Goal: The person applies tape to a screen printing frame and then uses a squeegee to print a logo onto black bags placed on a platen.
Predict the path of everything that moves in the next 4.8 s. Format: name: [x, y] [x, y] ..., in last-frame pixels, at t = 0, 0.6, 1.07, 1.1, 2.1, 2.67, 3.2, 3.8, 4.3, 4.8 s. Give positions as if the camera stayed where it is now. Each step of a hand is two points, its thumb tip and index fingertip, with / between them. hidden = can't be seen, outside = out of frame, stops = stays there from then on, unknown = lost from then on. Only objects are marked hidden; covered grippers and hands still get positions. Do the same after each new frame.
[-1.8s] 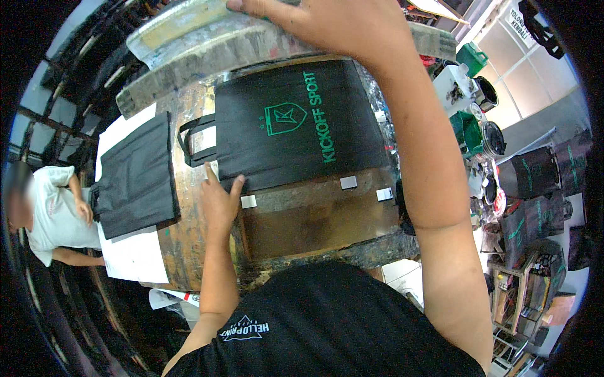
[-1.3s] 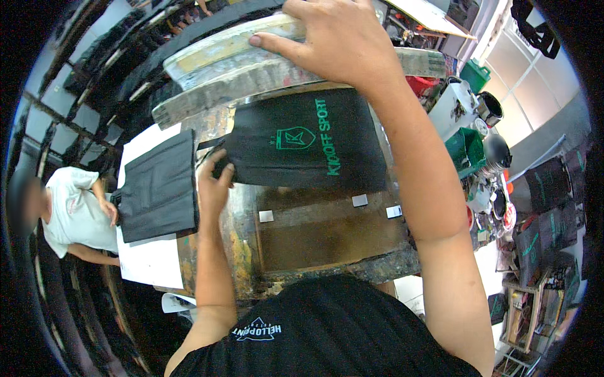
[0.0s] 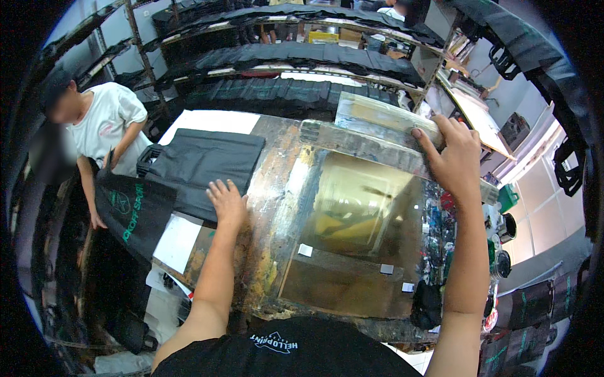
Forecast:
wooden screen printing frame with green mesh: [392, 156] [393, 152] [395, 157] [392, 156] [393, 159] [393, 155] [397, 149] [404, 155] [400, 154] [392, 152]
black tote bag: [208, 170] [199, 174] [200, 172] [198, 174] [200, 172] [199, 167] [301, 194] [341, 205] [361, 212] [284, 180]
left hand: [245, 196]/[228, 183] [231, 204]/[225, 200] [232, 198]/[227, 197] [231, 198]/[225, 198] [238, 201]/[228, 199] [225, 179]/[221, 185] [366, 206]/[359, 206] [356, 250]/[358, 228] [378, 256]/[381, 236] [372, 237]/[361, 210]
right hand: [416, 132]/[436, 127] [416, 126]/[435, 127] [413, 133]/[433, 135] [412, 134]/[432, 134] [415, 135]/[435, 135] [414, 130]/[431, 125] [411, 118]/[432, 131] [422, 112]/[434, 120] [422, 107]/[434, 113] [414, 113]/[427, 120]

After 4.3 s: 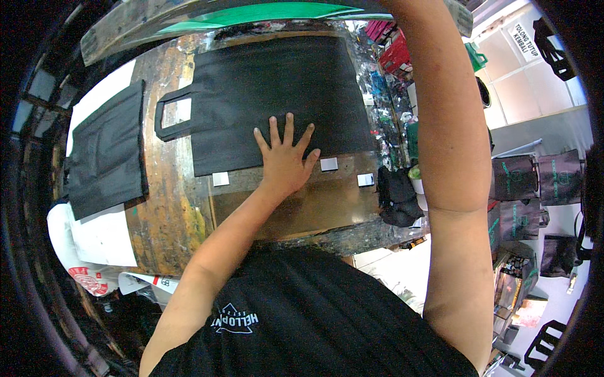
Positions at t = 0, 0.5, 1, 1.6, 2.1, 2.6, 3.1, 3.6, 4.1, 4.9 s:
wooden screen printing frame with green mesh: [269, 9] [260, 14] [268, 92] [273, 99] [277, 106] [276, 99] stops
wooden-handled squeegee: hidden hidden [264, 122] [263, 142] [265, 47] [264, 24] [263, 28] [262, 36] [267, 103] [276, 166]
black tote bag: [278, 104] [171, 113] stops
left hand: [315, 150]/[311, 125] [291, 134]/[265, 104] [222, 180]/[197, 154] [235, 196]/[192, 167] [238, 205]/[196, 172] [236, 204]/[199, 178] [249, 45]/[230, 22] [261, 39]/[235, 35] [265, 111]/[235, 107] [232, 192]/[195, 167]
right hand: outside outside [312, 129]/[297, 101] [297, 149]/[290, 123] [291, 56]/[286, 33] [287, 33]/[283, 12] [287, 28]/[282, 19] [287, 42]/[281, 23] [298, 100]/[293, 91] [301, 172]/[297, 153]

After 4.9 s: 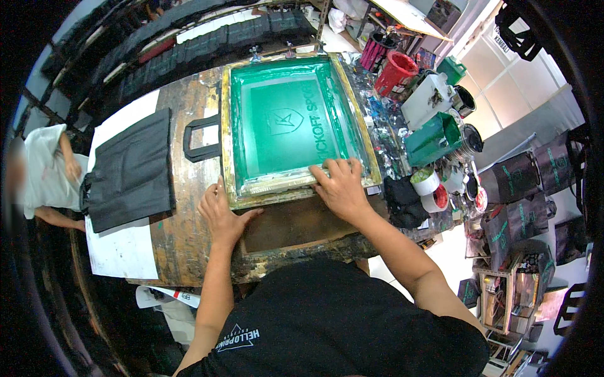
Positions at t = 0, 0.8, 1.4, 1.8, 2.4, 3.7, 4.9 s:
wooden screen printing frame with green mesh: [293, 123] [297, 94] [299, 43] [291, 47] [287, 45] [280, 40] [293, 41]
wooden-handled squeegee: [297, 181] [285, 60] [284, 14] [277, 17] [269, 14] [266, 9] [235, 10]
black tote bag: [202, 139] [202, 139] [294, 126] [230, 147] [138, 179] [138, 179] hidden
black tote bag: [132, 172] [132, 172] [132, 172] [132, 172] [132, 172] [127, 171] [287, 126]
left hand: [256, 208]/[224, 184] [209, 130]/[172, 117] [231, 167]/[219, 150] [141, 159]/[136, 143] [136, 185]/[131, 186] [150, 151]/[147, 151] [331, 160]/[317, 132]
right hand: [318, 186]/[315, 168] [291, 62]/[320, 45] [288, 10]/[319, 4] [288, 13]/[318, 8] [289, 9]/[323, 6] [288, 3]/[321, 4] outside/[317, 3]

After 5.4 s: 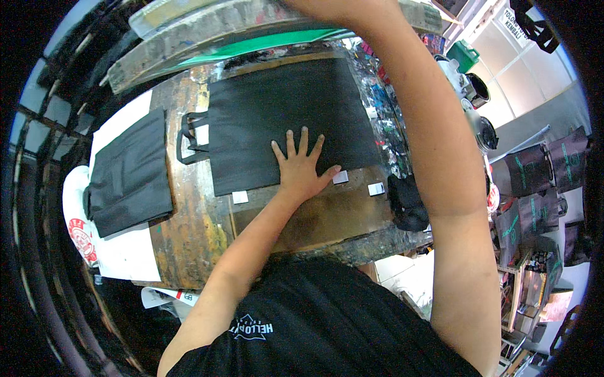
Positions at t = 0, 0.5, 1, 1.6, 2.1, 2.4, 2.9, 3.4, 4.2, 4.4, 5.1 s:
wooden screen printing frame with green mesh: [269, 31] [280, 91] [284, 114] [289, 123] [288, 127] [285, 121] [285, 121] [285, 121] [290, 121] [288, 123] [277, 57]
wooden-handled squeegee: [189, 11] [265, 97] [292, 147] [275, 91] [264, 54] [266, 56] [267, 59] [278, 122] [293, 186] [292, 186] [243, 26]
black tote bag: [291, 124] [194, 134] [194, 134] [194, 134] [194, 134] [194, 134] [194, 134] [194, 134] [194, 134] [194, 134] [290, 124]
left hand: [338, 169]/[320, 135] [216, 158]/[196, 139] [257, 209]/[215, 185] [258, 218]/[216, 189] [253, 224]/[216, 198] [241, 143]/[211, 111] [264, 64]/[241, 63] [275, 130]/[248, 128] [249, 212]/[220, 194] [245, 213]/[220, 199] [227, 177]/[199, 157]
right hand: outside [287, 102]/[314, 74] [323, 158]/[318, 128] [302, 97]/[294, 72] [285, 61]/[279, 39] [291, 56]/[284, 40] [291, 65]/[284, 47] [310, 123]/[302, 109] [318, 199]/[314, 179] [313, 197]/[315, 175] outside/[302, 11]

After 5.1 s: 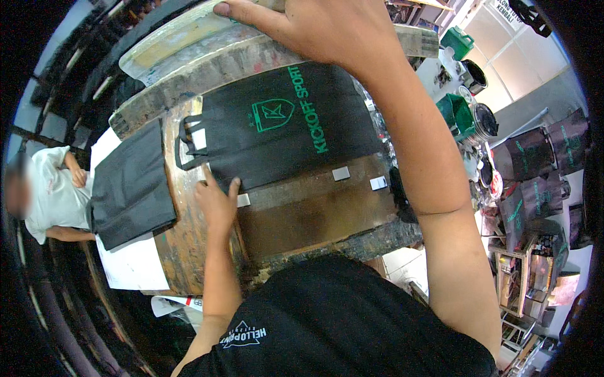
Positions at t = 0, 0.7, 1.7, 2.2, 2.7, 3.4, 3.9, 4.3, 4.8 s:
wooden screen printing frame with green mesh: [269, 57] [254, 43] [267, 45] [261, 38] [261, 45] [257, 45] [260, 31] [257, 35] [277, 113]
wooden-handled squeegee: [231, 28] [213, 7] [224, 6] [212, 4] [216, 9] [213, 16] [169, 24] [235, 83] [286, 134]
black tote bag: [288, 123] [185, 173] [48, 304] [48, 304] [48, 304] hidden hidden hidden hidden
black tote bag: [132, 186] [132, 186] [132, 186] [135, 180] [123, 182] [270, 127] [289, 123] [192, 149] [192, 149]
left hand: [228, 180]/[198, 162] [112, 205]/[106, 193] [186, 151]/[180, 150] [170, 167]/[160, 172] [160, 140]/[158, 145] [338, 149]/[325, 129] [340, 193]/[324, 154] [290, 160]/[258, 131] [255, 205]/[217, 181]
right hand: [223, 1]/[291, 7] outside outside outside outside outside outside outside [319, 145]/[315, 112]

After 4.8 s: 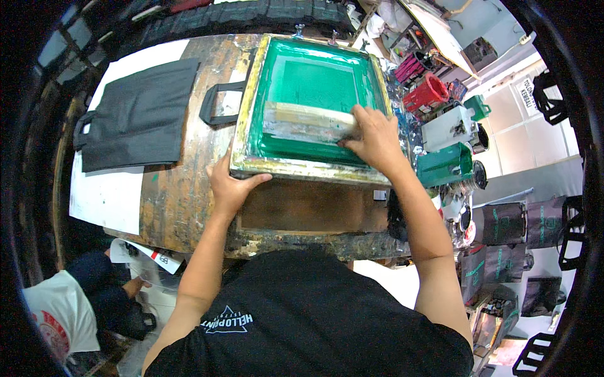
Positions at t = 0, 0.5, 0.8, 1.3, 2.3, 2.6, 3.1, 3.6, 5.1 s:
wooden screen printing frame with green mesh: [316, 104] [311, 110] [311, 111] [318, 110] [318, 110] [318, 110] [317, 109] [332, 81] [344, 46]
wooden-handled squeegee: [323, 123] [315, 128] [317, 72] [311, 48] [315, 107] [316, 161] [315, 169] [339, 97] [355, 12]
black tote bag: [222, 104] [222, 104] [222, 104] [222, 104] [222, 104] [222, 104] [222, 104] [222, 104] [143, 166]
left hand: [269, 176]/[238, 141] [267, 192]/[233, 150] [268, 195]/[233, 153] [256, 184]/[226, 139] [310, 112]/[287, 102] [308, 164]/[285, 155] [261, 185]/[238, 155] [261, 121]/[221, 94] [73, 183]/[62, 182]
right hand: [346, 143]/[355, 115] [337, 143]/[343, 120] [335, 88]/[340, 65] [330, 61]/[332, 40] [338, 119]/[338, 102] [342, 165]/[341, 152] [322, 186]/[338, 165] [350, 108]/[382, 101] [377, 15]/[407, 30]

